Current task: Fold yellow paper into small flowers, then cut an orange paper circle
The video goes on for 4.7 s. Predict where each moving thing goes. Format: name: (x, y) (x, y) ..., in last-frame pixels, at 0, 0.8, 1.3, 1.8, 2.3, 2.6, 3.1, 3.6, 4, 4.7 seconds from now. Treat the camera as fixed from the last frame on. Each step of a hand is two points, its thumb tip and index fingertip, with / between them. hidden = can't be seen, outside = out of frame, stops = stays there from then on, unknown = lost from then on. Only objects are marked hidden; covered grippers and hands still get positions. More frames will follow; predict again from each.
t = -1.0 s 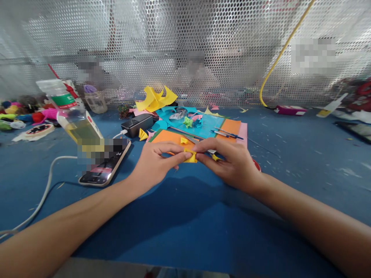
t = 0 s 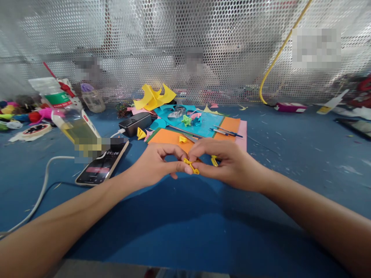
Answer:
yellow pleated paper fan: (192, 166) (192, 167) (190, 175) stops
small folded yellow paper wedge: (183, 139) (183, 139) (183, 139) (183, 139) (179, 148) (188, 144) (178, 143) (191, 150) (192, 153) (195, 158)
left hand: (196, 170)/(188, 168) (173, 145)/(173, 142) (172, 153)/(164, 146) (168, 145)/(169, 142) (169, 145)/(172, 146) (177, 144)/(181, 147) (176, 144)/(179, 140) (184, 152)/(185, 143) (189, 156)/(186, 144) (184, 160)/(191, 151)
right hand: (193, 165)/(193, 169) (191, 162)/(192, 163) (190, 150)/(188, 147) (182, 145)/(180, 147) (178, 149)/(178, 149) (189, 148)/(184, 146) (190, 153)/(190, 137) (185, 157)/(188, 152) (187, 157)/(192, 155) (191, 161)/(192, 159)

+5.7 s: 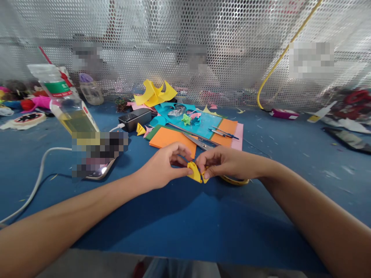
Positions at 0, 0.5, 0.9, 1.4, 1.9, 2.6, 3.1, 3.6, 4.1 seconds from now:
yellow pleated paper fan: (194, 171) (186, 151) (183, 149) (186, 148) (186, 143) (189, 145) (191, 143) (190, 142) (189, 140)
small folded yellow paper wedge: (205, 178) (192, 164) (191, 166) (190, 167) (188, 169) (238, 134) (233, 132) (226, 130) (218, 137)
left hand: (193, 172)/(189, 158) (186, 154)/(185, 143) (190, 156)/(186, 143) (184, 147)/(187, 140) (186, 149)/(180, 142) (182, 140)/(178, 135) stops
right hand: (203, 173)/(203, 173) (192, 163)/(192, 168) (197, 157)/(193, 162) (197, 149)/(197, 152) (186, 166)/(186, 172) (233, 134)/(245, 136) (230, 133)/(241, 136) (222, 128)/(229, 131) (218, 137)/(224, 138)

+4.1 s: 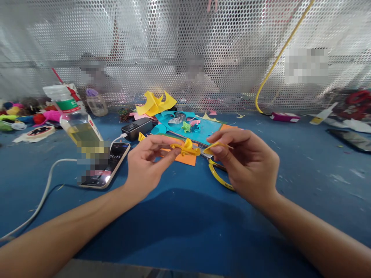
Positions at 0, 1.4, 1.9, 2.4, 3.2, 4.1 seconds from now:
yellow pleated paper fan: (188, 148) (187, 153) (190, 153) (190, 157) (192, 156) (186, 157)
small folded yellow paper wedge: (212, 146) (195, 169) stops
left hand: (180, 151)/(176, 144) (178, 153)/(180, 144) (186, 165)/(186, 153) (186, 163)/(184, 159) (183, 166)/(189, 162) (191, 166)/(190, 157)
right hand: (213, 146)/(218, 147) (193, 162)/(195, 159) (192, 169)/(195, 164) (193, 173)/(192, 169) (193, 169)/(195, 167) (195, 161)/(192, 164)

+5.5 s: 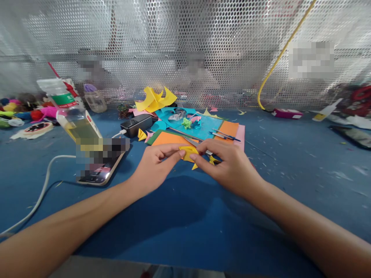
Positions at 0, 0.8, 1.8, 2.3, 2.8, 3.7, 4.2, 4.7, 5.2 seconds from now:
yellow pleated paper fan: (188, 153) (190, 157) (191, 155) (181, 148) (188, 157) (188, 160) (193, 156) (193, 159) (199, 153)
left hand: (187, 153)/(193, 149) (188, 154)/(189, 155) (191, 158)/(193, 164) (179, 148)/(178, 147) (185, 158)/(190, 155) (190, 163)/(190, 151) (193, 159)/(189, 150) (187, 157)/(189, 157) (192, 162)/(194, 156)
right hand: (194, 156)/(198, 160) (193, 154)/(195, 161) (191, 155)/(190, 161) (199, 169)/(194, 158) (195, 160)/(190, 158) (191, 158)/(199, 168) (192, 154)/(201, 162) (193, 156)/(199, 156) (198, 145)/(200, 144)

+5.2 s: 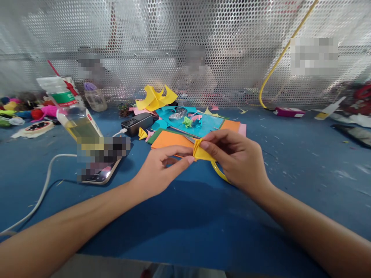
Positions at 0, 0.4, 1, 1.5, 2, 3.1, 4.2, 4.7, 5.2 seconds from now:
yellow pleated paper fan: (201, 151) (199, 152) (190, 143) (198, 161) (200, 170) (187, 151) (193, 160) (199, 167) (199, 164)
left hand: (194, 160)/(196, 155) (196, 160)/(196, 162) (189, 150)/(189, 153) (196, 165)/(194, 169) (198, 168)/(196, 174) (189, 154)/(186, 157) (190, 164)/(193, 161) (195, 166)/(203, 167) (200, 169)/(205, 164)
right hand: (200, 143)/(202, 143) (199, 144)/(201, 144) (202, 139)/(197, 140) (192, 155)/(193, 155) (192, 162)/(193, 168) (203, 140)/(198, 145) (203, 156)/(193, 152) (202, 158)/(201, 157) (204, 162)/(201, 162)

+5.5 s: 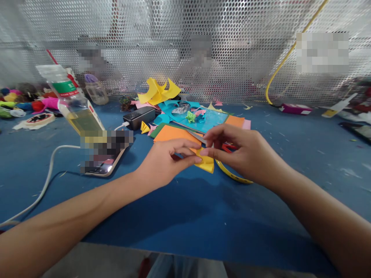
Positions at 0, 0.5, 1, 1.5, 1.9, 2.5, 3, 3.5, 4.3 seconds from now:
yellow pleated paper fan: (203, 160) (202, 161) (199, 148) (200, 150) (197, 148) (198, 148) (197, 152) (198, 148) (201, 148)
left hand: (201, 158)/(202, 150) (198, 160)/(199, 157) (196, 152)/(196, 158) (198, 150)/(199, 149) (193, 149)/(196, 147) (193, 143)/(194, 144) (197, 147)/(193, 149) (198, 145)/(198, 147) (197, 152)/(201, 151)
right hand: (203, 150)/(204, 143) (197, 149)/(199, 159) (195, 153)/(196, 148) (201, 144)/(198, 147) (201, 146)/(197, 151) (203, 144)/(200, 150) (202, 146)/(200, 155) (203, 144)/(202, 152) (202, 144)/(201, 151)

